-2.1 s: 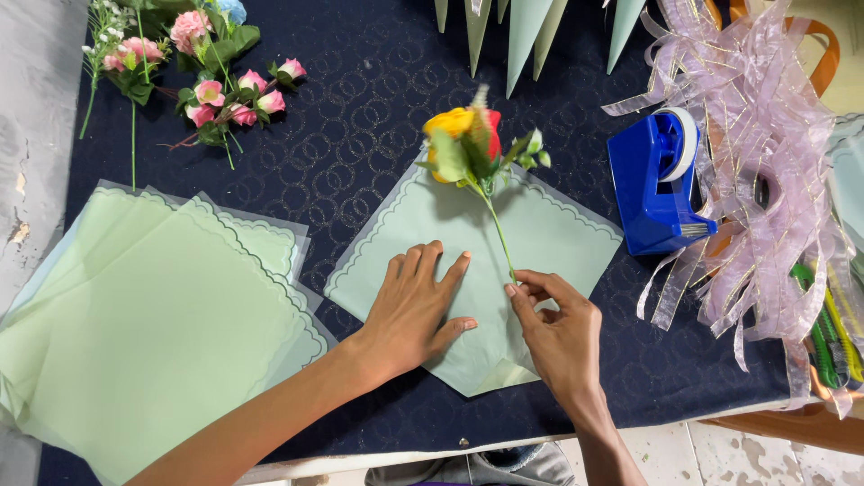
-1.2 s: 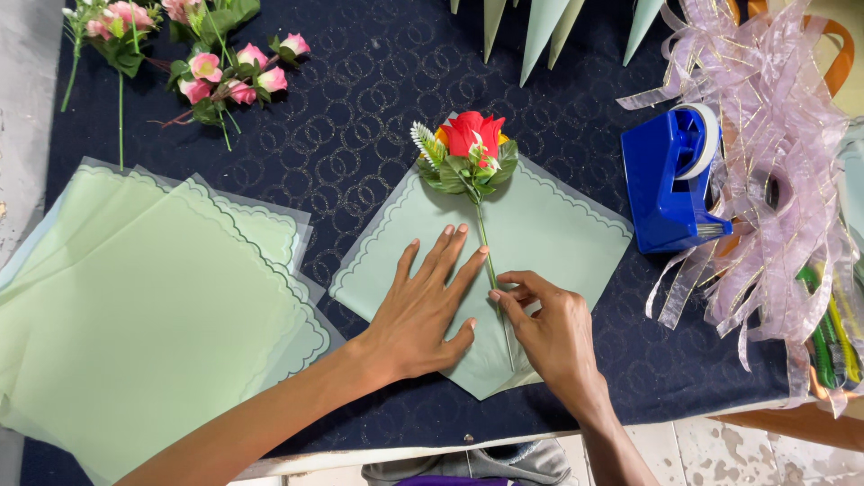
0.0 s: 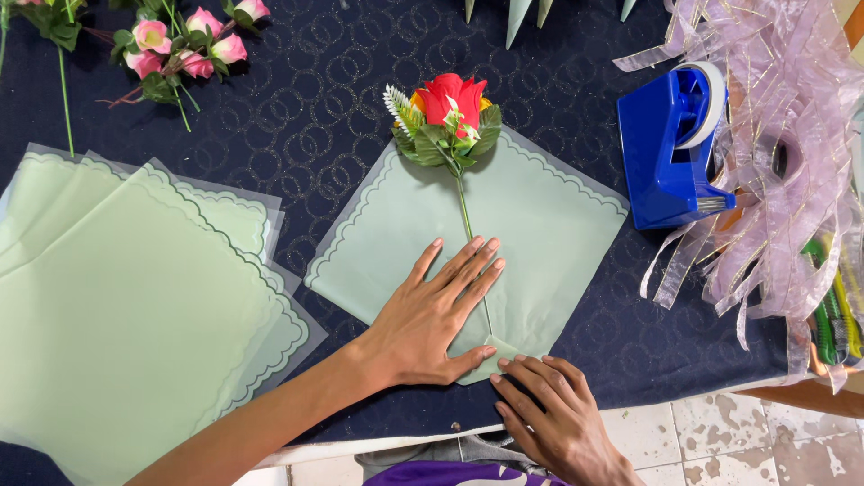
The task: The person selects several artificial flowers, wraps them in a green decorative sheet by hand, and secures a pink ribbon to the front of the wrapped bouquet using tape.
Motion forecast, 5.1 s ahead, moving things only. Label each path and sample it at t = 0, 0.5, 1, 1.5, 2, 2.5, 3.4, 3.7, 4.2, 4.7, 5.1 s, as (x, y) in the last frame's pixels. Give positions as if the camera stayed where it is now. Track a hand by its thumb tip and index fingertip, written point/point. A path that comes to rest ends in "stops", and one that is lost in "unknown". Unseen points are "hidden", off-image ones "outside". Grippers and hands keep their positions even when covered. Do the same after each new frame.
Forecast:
left hand: (496, 348)/(504, 260) (498, 349)/(503, 309) (474, 371)/(473, 375) (467, 367)/(471, 370) (475, 372)/(468, 377) (479, 368)/(473, 369) (488, 362)/(479, 360) (491, 359)/(483, 358) (487, 357)/(480, 359) (488, 355)/(481, 354) (491, 349)/(482, 354)
right hand: (498, 402)/(492, 377) (492, 387)/(494, 378) (500, 372)/(496, 379) (492, 377)/(499, 377) (489, 375)/(500, 372) (489, 368)/(500, 375) (496, 369)/(506, 370) (502, 371)/(506, 370) (504, 369)/(503, 365) stops

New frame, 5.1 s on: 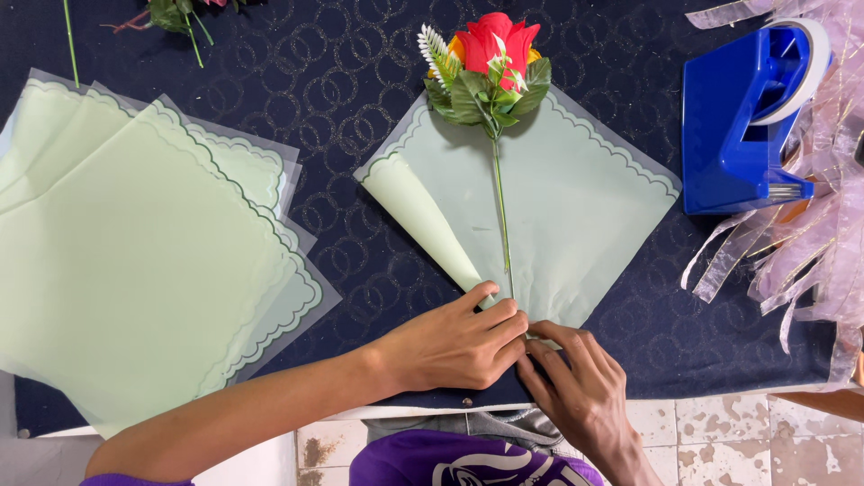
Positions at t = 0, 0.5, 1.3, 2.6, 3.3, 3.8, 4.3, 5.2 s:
red and yellow artificial rose bunch: (490, 70) (490, 70) (490, 70) (490, 70) (519, 29) (475, 69) (512, 71) (471, 86)
green scalloped wrapping sheet: (513, 208) (520, 205) (537, 204) (545, 211) (567, 211) (548, 209) (546, 214) (528, 202)
left hand: (513, 331)/(503, 334) (522, 328)/(503, 332) (535, 322)/(515, 331) (472, 126)/(451, 82) (523, 124)/(581, 111) (487, 80)/(480, 64) (507, 119)/(496, 101) (479, 109)/(473, 124)

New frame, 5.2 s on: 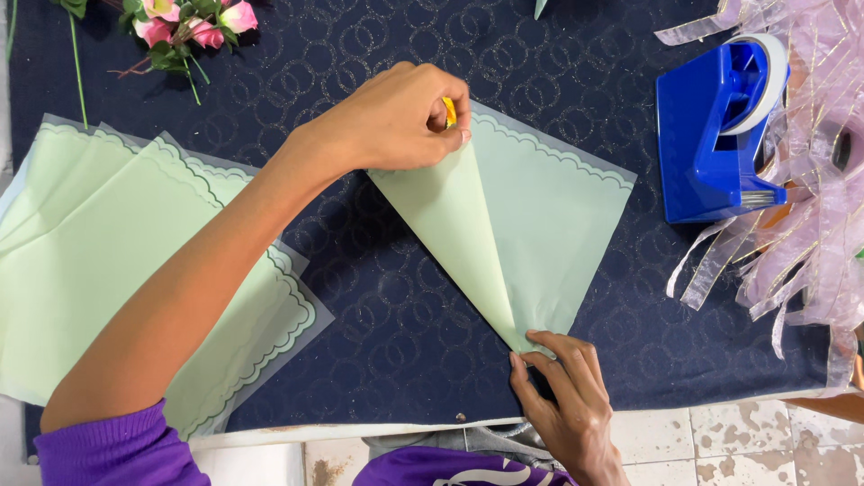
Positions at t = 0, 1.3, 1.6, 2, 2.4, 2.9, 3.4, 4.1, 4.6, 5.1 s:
red and yellow artificial rose bunch: (447, 112) (409, 110) (409, 110) (409, 110) (409, 110) (409, 110) (409, 110) (409, 110) (409, 110) (415, 98)
left hand: (454, 133)/(449, 148) (493, 345)/(512, 343) (496, 351)/(521, 345) (503, 345)/(534, 342) (506, 345)/(547, 337) (506, 343)/(554, 312) (502, 341)/(554, 313) (495, 349)/(550, 317) (464, 222)/(469, 189) (419, 150)/(433, 113)
right hand: (514, 357)/(519, 355) (837, 214)/(838, 201) (745, 178)/(739, 185) (769, 217)/(766, 228) (725, 256)/(735, 262) (519, 346)/(517, 340) (530, 337)/(544, 322) (504, 366)/(525, 328) (535, 331)/(562, 314) (519, 346)/(574, 334)

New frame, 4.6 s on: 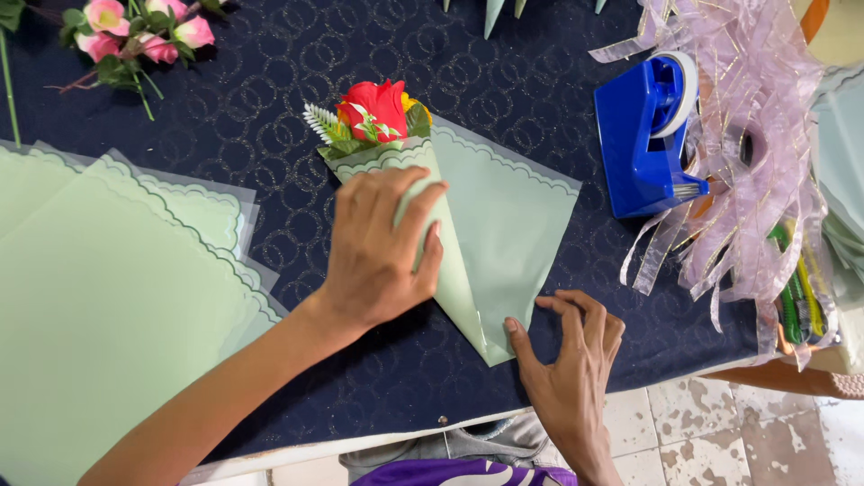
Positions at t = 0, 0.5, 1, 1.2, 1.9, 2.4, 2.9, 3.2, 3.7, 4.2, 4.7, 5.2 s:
red and yellow artificial rose bunch: (374, 116) (380, 108) (395, 113) (408, 117) (402, 103) (338, 110) (333, 112) (339, 97) (332, 125) (340, 109) (332, 100) (318, 146)
green scalloped wrapping sheet: (475, 227) (477, 228) (479, 229) (469, 230) (438, 230) (426, 237) (427, 224) (425, 215) (424, 212) (427, 196) (435, 184) (443, 202)
left hand: (439, 221)/(441, 189) (389, 156)/(400, 120) (406, 166)/(417, 143) (413, 161)/(428, 156) (436, 165)/(425, 117) (384, 176)/(382, 116) (391, 169)/(359, 111) (385, 170)/(361, 82) (398, 140)/(361, 86) (389, 142)/(361, 66) (374, 177)/(356, 87) (376, 182)/(348, 53)
right hand: (512, 324)/(535, 306) (498, 339)/(549, 320) (533, 269)/(614, 223) (545, 261)/(583, 235) (448, 338)/(460, 317) (537, 304)/(535, 258) (537, 315)/(539, 277) (526, 318)/(527, 275) (534, 303)/(533, 272) (549, 287)/(538, 265) (569, 267)/(568, 256) (577, 280)/(591, 253)

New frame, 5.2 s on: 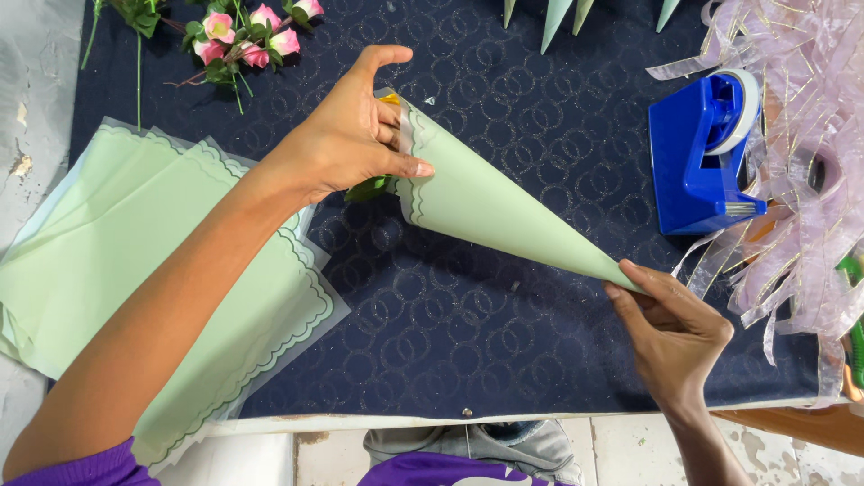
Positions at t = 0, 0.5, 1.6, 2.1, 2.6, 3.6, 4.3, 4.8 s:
red and yellow artificial rose bunch: (378, 142) (359, 111) (380, 110) (374, 102) (355, 97) (388, 104) (421, 87) (412, 81)
green scalloped wrapping sheet: (486, 200) (489, 189) (508, 170) (495, 180) (519, 176) (507, 191) (526, 190) (520, 181)
left hand: (427, 175)/(415, 60) (436, 204)/(426, 89) (462, 179)/(438, 106) (447, 167)/(416, 93) (421, 124)/(412, 101) (399, 127)/(378, 66) (398, 86)/(393, 72) (372, 68)/(371, 67)
right hand: (611, 289)/(627, 263) (617, 270)/(618, 258) (625, 255)/(641, 232) (600, 290)/(598, 285) (630, 304)/(612, 294) (627, 303)/(615, 296) (639, 296)/(642, 299) (622, 304)/(628, 310)

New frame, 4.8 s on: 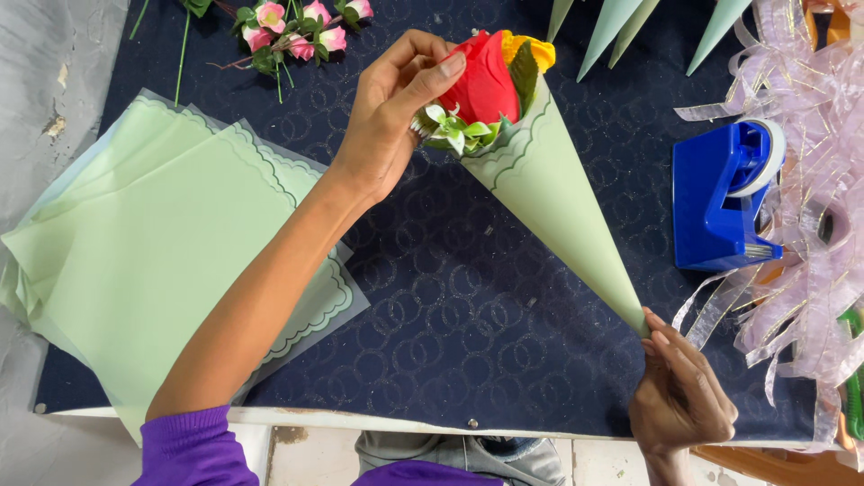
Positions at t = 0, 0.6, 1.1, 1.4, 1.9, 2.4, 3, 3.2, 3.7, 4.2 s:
red and yellow artificial rose bunch: (486, 89) (487, 103) (471, 103) (465, 105) (432, 129) (453, 135) (457, 142) (456, 146) (459, 157) (476, 147)
green scalloped wrapping sheet: (556, 198) (557, 202) (551, 206) (530, 221) (543, 228) (551, 238) (534, 240) (533, 240) (535, 247) (552, 256)
left hand: (453, 72)/(447, 72) (445, 109)/(470, 46) (452, 106)/(469, 46) (448, 106)/(467, 49) (417, 123)/(436, 88) (453, 122)/(464, 98) (449, 136)/(460, 111) (451, 132)/(462, 112) (453, 126)/(463, 135) (486, 221)/(491, 206)
right hand: (646, 329)/(652, 336) (634, 330)/(651, 308) (627, 319)/(621, 297) (585, 324)/(600, 286) (593, 325)/(609, 295) (576, 327)/(643, 285) (524, 341)/(533, 324) (515, 346)/(517, 332) (507, 354)/(507, 333) (592, 367)/(636, 339)

